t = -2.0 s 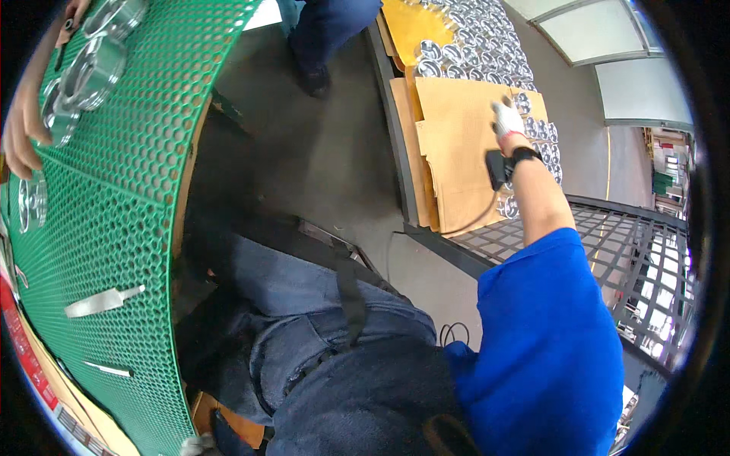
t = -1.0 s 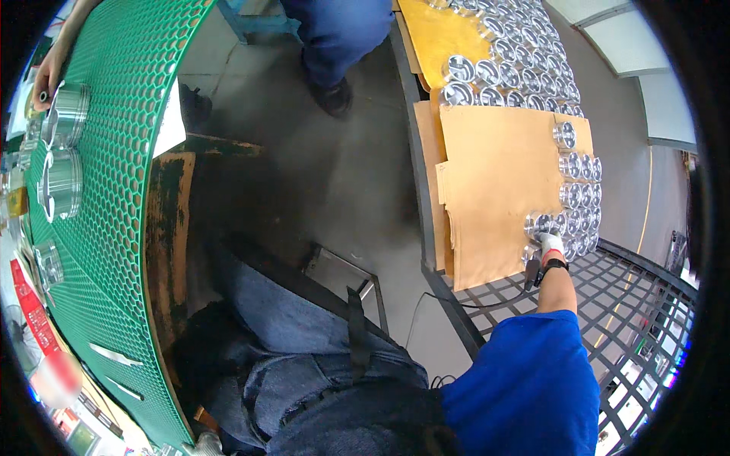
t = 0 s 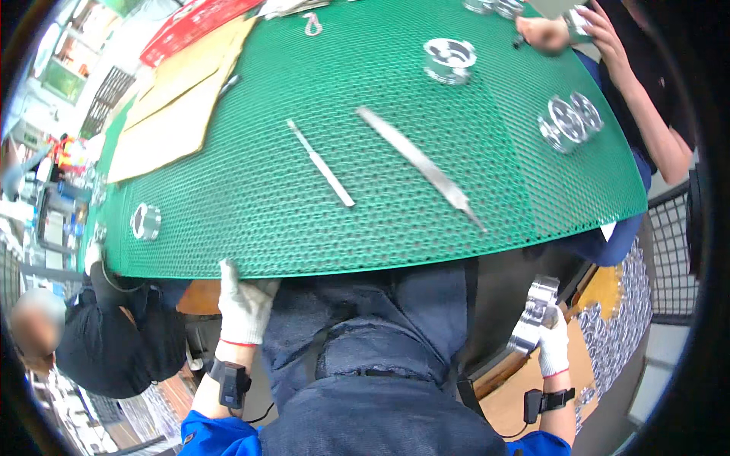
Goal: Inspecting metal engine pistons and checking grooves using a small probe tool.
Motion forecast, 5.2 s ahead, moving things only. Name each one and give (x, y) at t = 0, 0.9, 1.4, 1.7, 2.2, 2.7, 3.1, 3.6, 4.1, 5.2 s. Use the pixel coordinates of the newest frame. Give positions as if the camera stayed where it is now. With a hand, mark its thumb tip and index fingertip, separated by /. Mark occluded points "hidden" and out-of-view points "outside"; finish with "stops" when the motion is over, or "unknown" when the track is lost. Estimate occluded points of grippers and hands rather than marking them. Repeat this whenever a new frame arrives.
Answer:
silver metal piston: (524, 336) (262, 214) (238, 215) (261, 247) (261, 251) (262, 249) (263, 247) (268, 240) (271, 242) (144, 207)
silver metal piston: (534, 312) (205, 186) stops
silver metal piston: (544, 290) (214, 140) (221, 157) stops
small thin metal probe: (321, 163) (308, 145) (302, 136) (333, 131) (294, 219) (311, 269) (285, 221) (313, 212) (325, 273) (361, 199)
left hand: (223, 262)/(246, 249) (220, 303)/(219, 277) (245, 254)/(226, 223) (269, 284)/(253, 262) (274, 291)/(257, 268) (275, 290)/(256, 269) (257, 278)/(245, 245) (276, 277)/(260, 257) (280, 280)/(263, 264) (207, 218)/(195, 189)
right hand: (536, 328)/(541, 307) (258, 183)/(244, 177) (329, 157)/(328, 128) (353, 152)/(339, 129) (328, 218)/(297, 208) (340, 268)/(309, 254) (288, 254)/(287, 229) (350, 219)/(325, 204) (353, 272)/(323, 255) (365, 211)/(362, 203)

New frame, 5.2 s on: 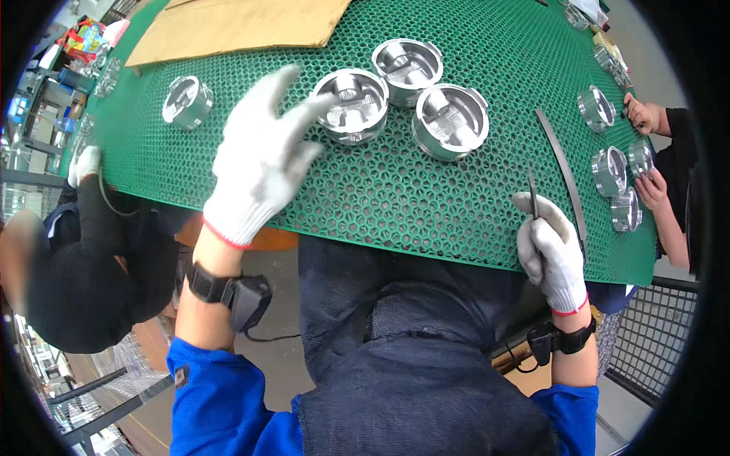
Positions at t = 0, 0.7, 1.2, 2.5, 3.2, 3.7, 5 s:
silver metal piston: (350, 106) (383, 200) (387, 201) (396, 206) (222, 103) (212, 111) (212, 111)
silver metal piston: (449, 121) (449, 121) (449, 121) (449, 121) (449, 121) (428, 136) (389, 203)
small thin metal probe: (533, 203) (448, 179) (435, 252) (461, 219) (526, 221) (518, 207) (460, 210)
left hand: (301, 143)/(308, 97) (377, 249)/(367, 224) (383, 252)/(373, 227) (390, 259)/(378, 230) (279, 144)/(256, 102) (425, 175)/(429, 147) (385, 253)/(377, 228)
right hand: (535, 216)/(511, 199) (484, 202)/(462, 180) (462, 271)/(438, 242) (484, 238)/(465, 215) (528, 224)/(509, 209) (524, 210)/(505, 194) (485, 235)/(464, 210)

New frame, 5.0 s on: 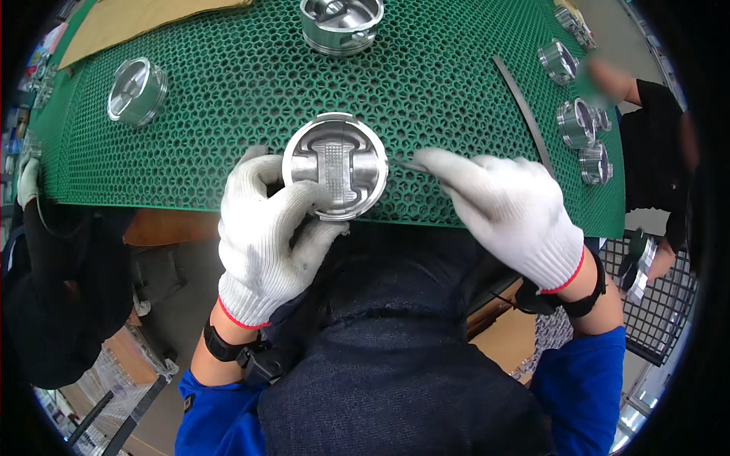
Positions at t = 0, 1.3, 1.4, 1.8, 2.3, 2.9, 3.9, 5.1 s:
silver metal piston: (335, 166) (354, 167) (353, 167) (354, 163) (146, 79) (147, 75) (147, 75) hidden
silver metal piston: (341, 22) (341, 22) (341, 22) (341, 22) (341, 22) (331, 103) (334, 157) (351, 155)
small thin metal probe: (420, 169) (430, 181) (431, 187) (382, 280) (463, 180) (471, 177) (389, 211) (401, 206)
left hand: (338, 225)/(325, 197) (350, 227)/(337, 202) (349, 226)/(336, 201) (341, 215)/(331, 188) (153, 112)/(136, 93) (321, 154)/(325, 129) (332, 212)/(321, 189) (346, 210)/(333, 185)
right hand: (451, 195)/(424, 169) (465, 205)/(438, 176) (462, 211)/(438, 181) (419, 280)/(378, 259) (473, 205)/(442, 182) (476, 202)/(444, 178) (419, 233)/(383, 205) (443, 226)/(417, 198)

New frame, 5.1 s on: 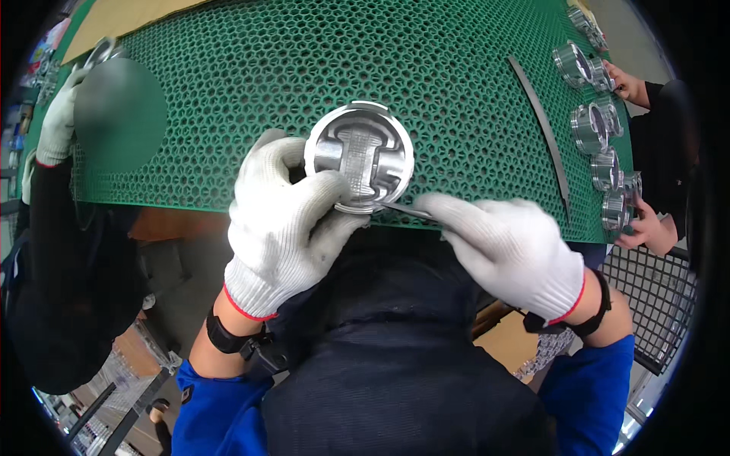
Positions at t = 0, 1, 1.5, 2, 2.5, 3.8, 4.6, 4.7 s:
silver metal piston: (359, 157) (106, 104) stops
small thin metal probe: (411, 212) (543, 215) (580, 216) (602, 155) (523, 128) (437, 173) (480, 182) (454, 170)
silver metal piston: (606, 170) (606, 170) (606, 170) (583, 161) (493, 169) (354, 166) (360, 170) (363, 180)
silver metal piston: (617, 210) (617, 210) (617, 210) (597, 204) (522, 199) (445, 87) stops
left hand: (354, 215)/(341, 190) outside/(512, 438) (423, 371)/(443, 344) (301, 187)/(314, 176) (319, 189)/(334, 170) (352, 222)/(338, 198) (349, 227)/(343, 185) (343, 230)/(344, 202)
right hand: (453, 233)/(428, 204) (437, 200)/(404, 169) (573, 207)/(578, 183) (600, 167)/(601, 160) (547, 160)/(536, 122) (476, 201)/(448, 169) (508, 201)/(491, 171) (494, 190)/(471, 166)

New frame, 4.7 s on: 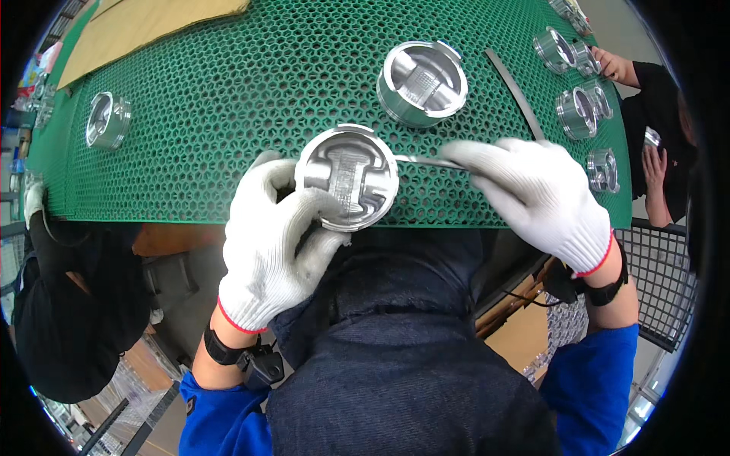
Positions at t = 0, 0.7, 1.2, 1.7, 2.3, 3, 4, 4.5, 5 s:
small thin metal probe: (436, 162) (442, 195) (502, 144) (496, 132) (473, 142) (423, 164) (429, 144) (400, 214) (431, 178)
silver metal piston: (347, 178) (231, 120) (157, 99) stops
silver metal piston: (422, 83) (422, 83) (437, 86) (348, 137) (358, 164) (337, 170) (346, 164) (347, 162) (288, 146)
left hand: (333, 228)/(329, 200) (238, 169)/(221, 145) (421, 116)/(417, 94) (348, 180)/(334, 154) (361, 210)/(352, 185) (335, 224)/(323, 195) (342, 220)/(333, 192) (342, 220)/(334, 197) (287, 196)/(274, 179)
right hand: (477, 178)/(451, 156) (464, 221)/(426, 197) (509, 159)/(487, 143) (505, 143)/(485, 119) (507, 188)/(488, 167) (461, 183)/(432, 156) (470, 167)/(444, 140) (434, 236)/(401, 205) (565, 126)/(569, 99)

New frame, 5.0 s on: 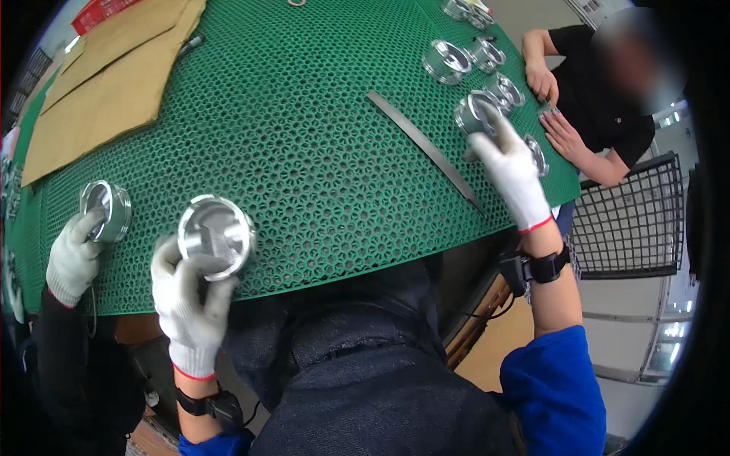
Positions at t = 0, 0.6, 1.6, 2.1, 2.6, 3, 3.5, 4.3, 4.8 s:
small thin metal probe: (334, 237) (356, 188) (331, 266) (377, 213) (330, 252) (303, 346) (336, 273) (351, 216) (341, 221)
silver metal piston: (217, 237) (86, 214) (86, 214) (86, 214) (86, 214) (86, 214) hidden hidden hidden
silver metal piston: (477, 114) (268, 213) (264, 244) (263, 231) (264, 246) (261, 244) (100, 254) (107, 246) (107, 246)
silver metal piston: (534, 156) (534, 156) (534, 156) (534, 156) (534, 156) (534, 156) (534, 156) (284, 226) (297, 234)
left hand: (229, 276)/(213, 265) (137, 240)/(103, 204) (282, 290)/(263, 271) (286, 288)/(244, 246) (277, 290)/(258, 271) (274, 290)/(255, 269) (102, 273)/(75, 262) (268, 286)/(249, 242) (289, 289)/(268, 267)
right hand: (472, 138)/(475, 107) (342, 209)/(311, 175) (375, 272)/(342, 257) (407, 248)/(370, 230) (373, 260)/(341, 244) (340, 345)/(294, 331) (370, 289)/(345, 263) (371, 230)/(340, 189) (384, 231)/(355, 215)

